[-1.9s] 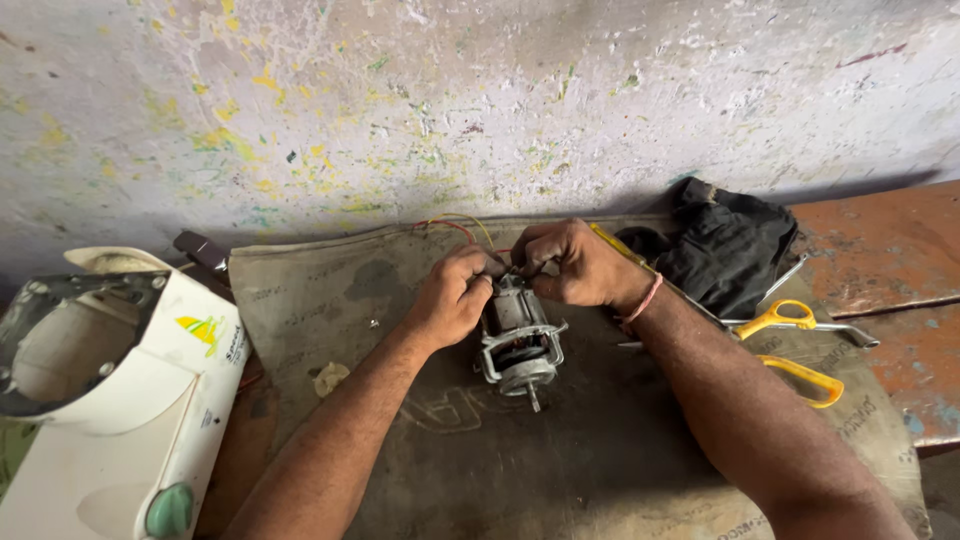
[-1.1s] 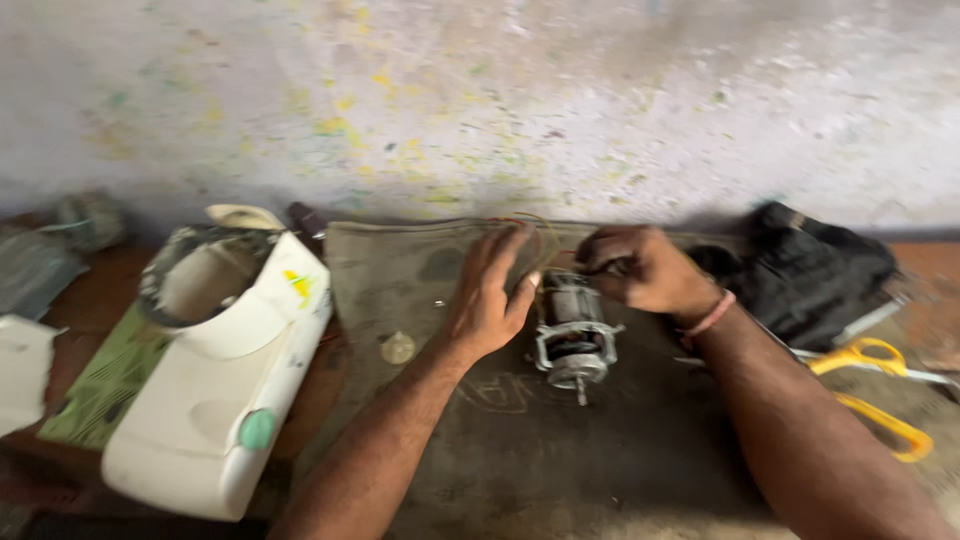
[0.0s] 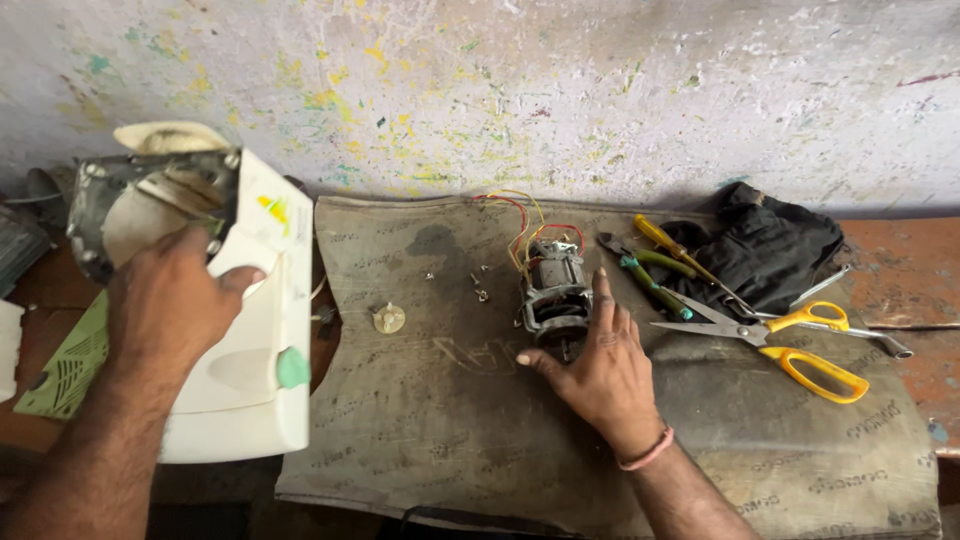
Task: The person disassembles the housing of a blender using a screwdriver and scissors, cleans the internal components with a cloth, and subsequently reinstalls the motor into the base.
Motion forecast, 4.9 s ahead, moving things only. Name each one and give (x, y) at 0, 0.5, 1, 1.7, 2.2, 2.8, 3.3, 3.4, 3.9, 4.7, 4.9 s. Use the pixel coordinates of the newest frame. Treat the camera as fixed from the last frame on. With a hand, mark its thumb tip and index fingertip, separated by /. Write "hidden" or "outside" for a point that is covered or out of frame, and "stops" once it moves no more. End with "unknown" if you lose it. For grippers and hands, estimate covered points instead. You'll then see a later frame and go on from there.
metal electric motor with wires: (557, 293) (565, 286) (664, 253) (670, 251) (664, 197) (363, 160) (347, 231) (325, 237) (350, 265) (310, 267) (310, 267)
white blender housing: (218, 307) (375, 328) (518, 351) (532, 347) stops
yellow-handled screwdriver: (682, 255) (682, 255) (682, 255) (682, 255) (682, 255) (682, 255) (682, 255) (682, 255) (683, 239) (728, 218) (707, 252)
left hand: (262, 277)/(211, 246) (429, 286)/(386, 262) (572, 284)/(559, 268) (500, 246)/(475, 202) (396, 255)/(384, 234) (412, 187)/(447, 176) (377, 217)/(402, 209) (350, 228)/(374, 212) (388, 284)/(347, 202) (457, 225)/(406, 169) (511, 241)/(503, 239)
right hand: (522, 360)/(612, 271) (539, 331)/(606, 270) (666, 274)/(699, 234) (666, 282)/(710, 237) (660, 252)/(730, 185) (451, 246)/(482, 120) (430, 340)/(418, 222) (490, 302)/(502, 227) (712, 257)/(710, 246) (744, 231)/(736, 206) (715, 255)/(699, 248)

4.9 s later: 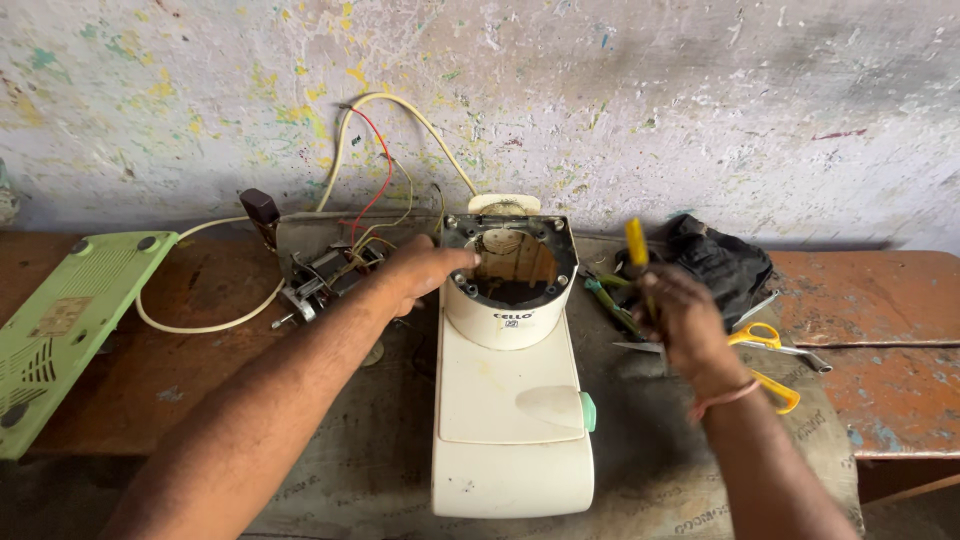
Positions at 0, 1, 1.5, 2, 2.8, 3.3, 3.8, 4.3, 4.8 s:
white blender housing: (510, 361) (466, 230) (388, 232) (355, 217) (324, 246) (347, 285) (397, 317) (467, 345) (456, 341)
yellow-handled screwdriver: (646, 278) (608, 292) (602, 296) (604, 324) stops
bunch of small metal screws: hidden (459, 296) (459, 296) (459, 296) (458, 305) hidden hidden hidden (803, 320)
left hand: (472, 263)/(462, 261) (428, 62)/(392, 34) (388, 73)/(348, 30) (301, 44)/(271, 15) (282, 97)/(248, 52) (345, 143)/(344, 91) (416, 194)/(422, 141) (503, 238)/(493, 214) (488, 236)/(484, 201)
right hand: (650, 280)/(636, 274) (591, 322)/(584, 291) (603, 317)/(599, 290) (531, 305)/(532, 292) (464, 297)/(458, 288) (452, 305)/(446, 292) (618, 277)/(621, 265) (756, 289)/(766, 281) (797, 315)/(808, 310)

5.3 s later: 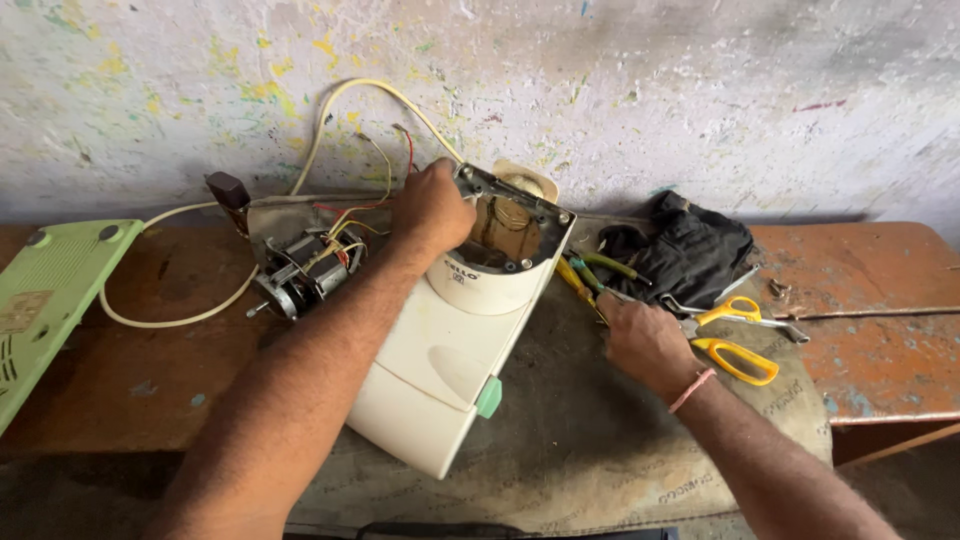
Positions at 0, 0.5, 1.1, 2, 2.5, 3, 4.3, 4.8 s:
white blender housing: (458, 318) (429, 315) (429, 315) (439, 303) (436, 304) (439, 307) stops
yellow-handled screwdriver: (591, 300) (491, 248) hidden (324, 130) (324, 146) (348, 159) (319, 145) (350, 143)
left hand: (465, 205)/(450, 174) (557, 295)/(598, 244) (582, 368)/(573, 388) (457, 219)/(458, 165) (459, 230)/(453, 168) (455, 240)/(452, 170) stops
right hand: (614, 329)/(613, 308) (675, 338)/(655, 324) (613, 300)/(602, 272) (572, 248)/(573, 237) (570, 242)/(565, 228) (574, 242)/(569, 230) (576, 245)/(564, 232) (574, 235)/(565, 223)

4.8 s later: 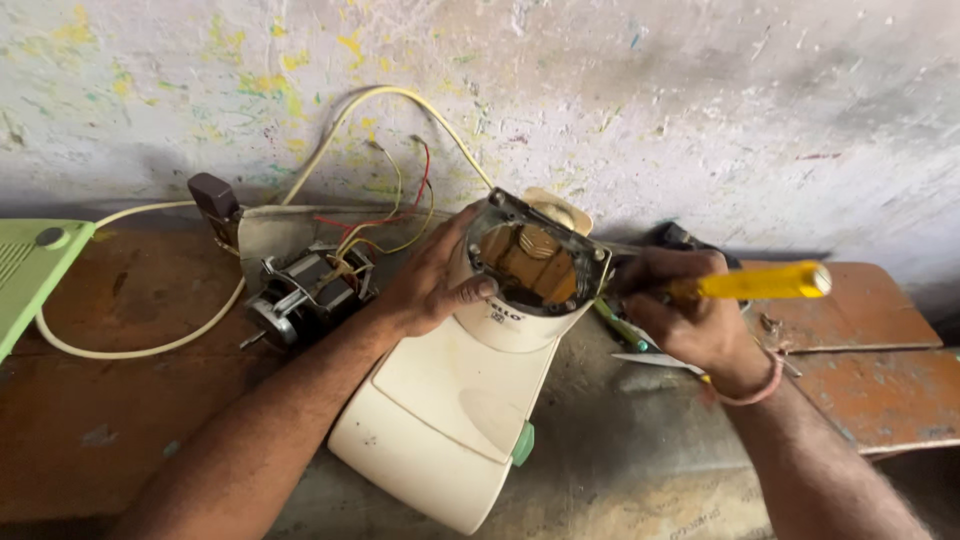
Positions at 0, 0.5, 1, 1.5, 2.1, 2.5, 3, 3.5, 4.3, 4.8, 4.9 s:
yellow-handled screwdriver: (710, 285) (693, 278) (689, 267) (696, 271) (706, 277) (717, 279) (689, 269) (717, 273) (587, 220) (631, 219) (745, 182)
right hand: (622, 288)/(615, 275) (628, 282)/(618, 271) (626, 275)/(609, 258) (633, 281)/(627, 271) (630, 283)/(619, 272) (623, 282)/(616, 268) (627, 279)/(616, 268) (618, 263)/(611, 238) (517, 232)/(519, 217) (556, 213)/(554, 204) (649, 188)/(644, 188)

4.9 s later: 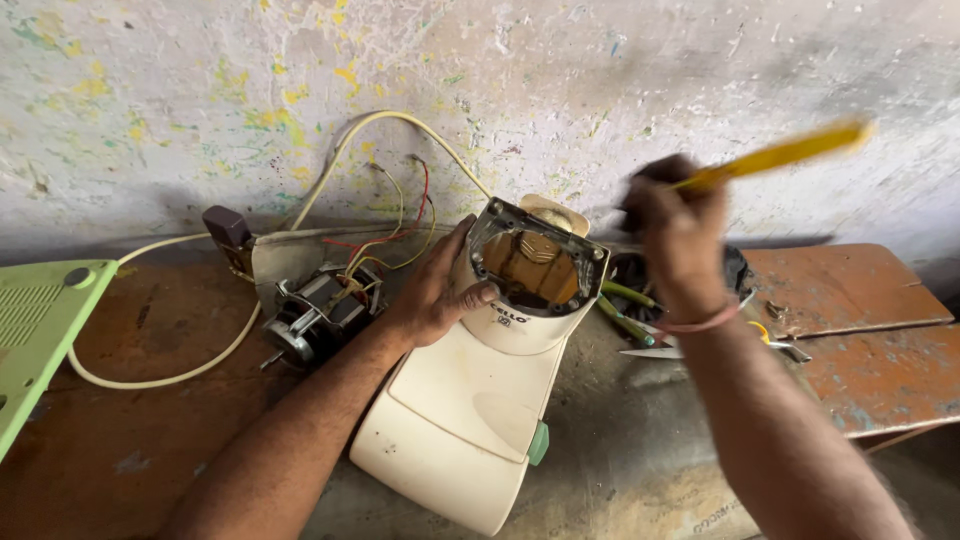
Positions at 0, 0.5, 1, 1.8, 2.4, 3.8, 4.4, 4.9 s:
yellow-handled screwdriver: (720, 172) (601, 355) stops
yellow-handled scissors: (720, 348) (720, 348) (761, 358) (852, 291) (657, 273) (667, 294) (670, 308) (665, 293)
right hand: (640, 183)/(636, 184) (618, 328)/(640, 313) (695, 360)/(690, 335) (597, 267)/(595, 223) (533, 240)/(525, 225) (530, 252)/(523, 237) (507, 260)/(504, 257) (510, 257)/(519, 237)

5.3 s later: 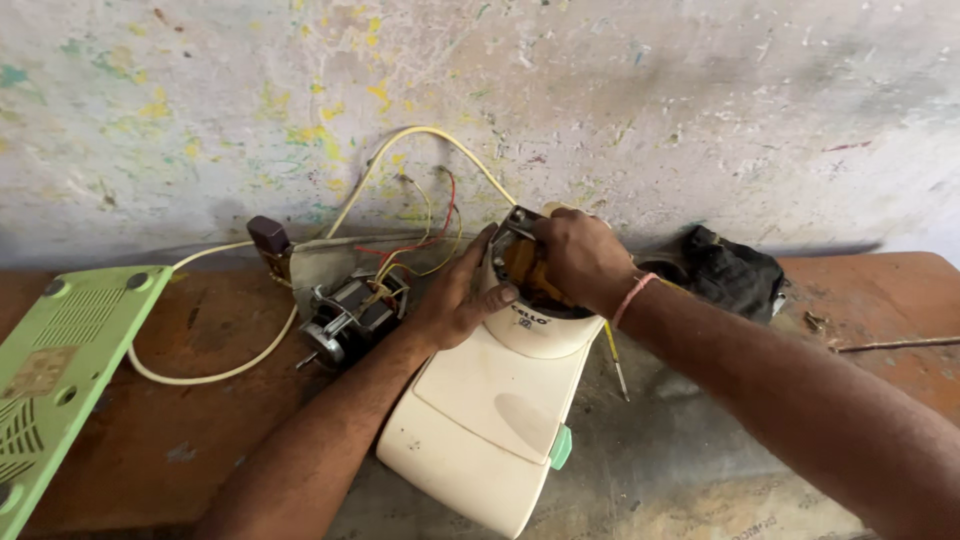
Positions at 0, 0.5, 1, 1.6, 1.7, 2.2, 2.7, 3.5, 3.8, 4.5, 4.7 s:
yellow-handled scissors: (642, 285) (635, 286) (651, 281) (656, 287) (655, 291) (654, 290) (655, 285) (648, 276) (648, 260) (649, 278) (642, 263)
right hand: (551, 253)/(540, 239) (544, 254)/(523, 242) (540, 252)/(531, 234) (539, 255)/(528, 239) (539, 271)/(525, 257) (538, 259)/(531, 248) (541, 256)/(534, 246) (544, 259)/(534, 241) (542, 253)/(526, 236) (526, 269)/(516, 260) (539, 254)/(523, 240)

